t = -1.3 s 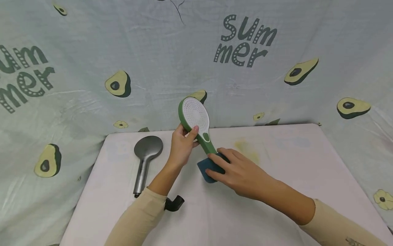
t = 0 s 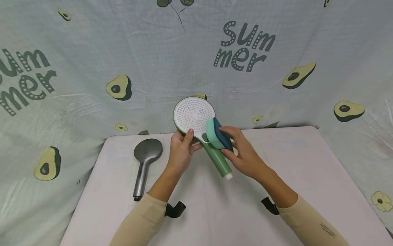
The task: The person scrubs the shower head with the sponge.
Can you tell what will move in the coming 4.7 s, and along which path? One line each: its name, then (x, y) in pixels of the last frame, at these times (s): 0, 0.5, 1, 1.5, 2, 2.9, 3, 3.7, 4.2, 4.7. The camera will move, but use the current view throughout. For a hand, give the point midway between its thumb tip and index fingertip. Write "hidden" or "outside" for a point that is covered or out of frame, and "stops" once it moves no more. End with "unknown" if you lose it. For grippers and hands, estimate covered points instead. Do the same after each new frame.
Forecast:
green shower head: (202, 133) (194, 128) (197, 132) (194, 129) (198, 132) (196, 136) (196, 136) (192, 142) (203, 140) (209, 141)
blue and green sponge: (219, 135) (229, 165) (213, 177) (228, 164) (212, 178) (231, 162) (232, 161) (234, 157) (231, 158) (226, 133)
left hand: (190, 125) (181, 120) (183, 123) (180, 123) (183, 125) (181, 123) (181, 122) (194, 126) (195, 128) (203, 133)
right hand: (218, 140) (228, 170) (216, 183) (228, 168) (213, 184) (230, 168) (230, 167) (232, 164) (230, 163) (223, 138)

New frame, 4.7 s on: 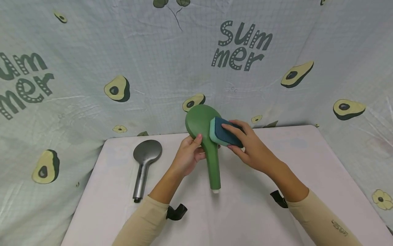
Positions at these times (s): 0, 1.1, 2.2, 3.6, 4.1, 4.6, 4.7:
green shower head: (208, 140) (205, 136) (202, 129) (198, 128) (197, 131) stops
blue and green sponge: (225, 133) (214, 182) (225, 164) (209, 145) (209, 174) (216, 142) (216, 145)
left hand: (202, 133) (197, 127) (193, 122) (194, 129) (191, 126) stops
right hand: (222, 137) (213, 183) (223, 165) (209, 150) (211, 179) (214, 149) (214, 150)

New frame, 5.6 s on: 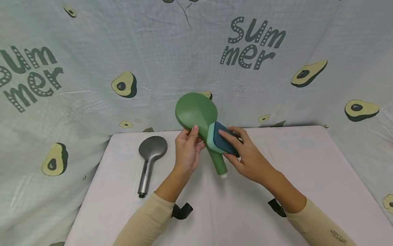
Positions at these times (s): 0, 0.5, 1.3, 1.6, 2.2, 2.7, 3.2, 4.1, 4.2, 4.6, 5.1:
green shower head: (203, 127) (205, 130) (201, 130) (201, 128) (203, 128) (200, 129) (207, 137) (222, 157) stops
blue and green sponge: (222, 139) (216, 159) (228, 175) (214, 177) (219, 180) (235, 169) (259, 159) (265, 161) (265, 161) (264, 162) (263, 158)
left hand: (196, 123) (199, 126) (191, 122) (191, 122) (192, 123) (188, 122) (197, 131) (210, 149) (209, 147) (207, 147) (205, 146)
right hand: (219, 145) (215, 165) (224, 183) (213, 184) (218, 185) (232, 174) (256, 164) (261, 165) (261, 166) (259, 166) (259, 162)

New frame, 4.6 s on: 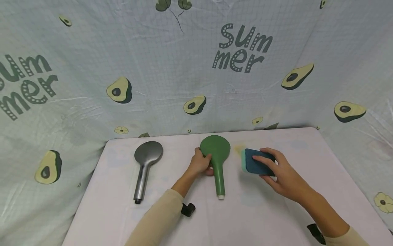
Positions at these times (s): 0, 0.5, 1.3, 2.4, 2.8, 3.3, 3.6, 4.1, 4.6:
gray metallic shower head: (146, 163) (146, 163) (146, 163) (147, 163) (148, 162) (158, 153) (167, 148) (187, 145) (201, 142)
blue and green sponge: (258, 162) (257, 158) (254, 160) (249, 163) (249, 163) (249, 160) (248, 157) (237, 149) (219, 145)
left hand: (202, 151) (200, 149) (151, 151) (144, 172) (148, 168) (158, 162) (167, 159) (188, 158) (206, 157)
right hand: (253, 166) (254, 163) (252, 163) (245, 167) (246, 167) (247, 164) (246, 162) (234, 155) (217, 153)

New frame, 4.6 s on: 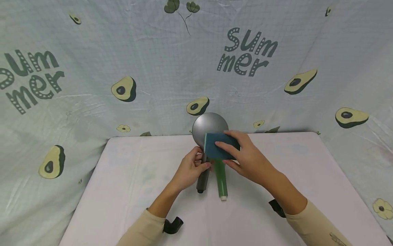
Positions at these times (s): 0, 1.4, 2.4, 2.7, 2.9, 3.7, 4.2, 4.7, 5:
gray metallic shower head: (203, 142) (211, 151) (209, 147) (212, 143) (210, 145) (212, 143) (210, 146) (209, 147) (214, 128)
blue and green sponge: (220, 146) (214, 136) (210, 130) (222, 110) (212, 126) (219, 116) (207, 129) (206, 131) (208, 141)
right hand: (218, 154) (211, 142) (207, 137) (216, 117) (208, 132) (214, 123) (204, 134) (203, 138) (205, 147)

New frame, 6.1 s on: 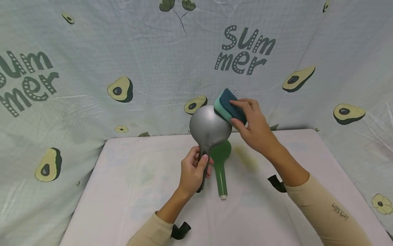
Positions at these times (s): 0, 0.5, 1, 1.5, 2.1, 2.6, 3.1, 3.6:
gray metallic shower head: (207, 139) (203, 123) (207, 140) (211, 144) (212, 146) (211, 150) (212, 145) (209, 129)
blue and green sponge: (230, 108) (209, 140) (231, 115) (219, 125) (213, 124) (210, 135) (217, 114) (204, 143)
left hand: (206, 152) (201, 148) (207, 151) (213, 156) (212, 156) (210, 154) stops
right hand: (228, 112) (207, 147) (228, 122) (214, 135) (211, 130) (207, 143) (214, 122) (203, 148)

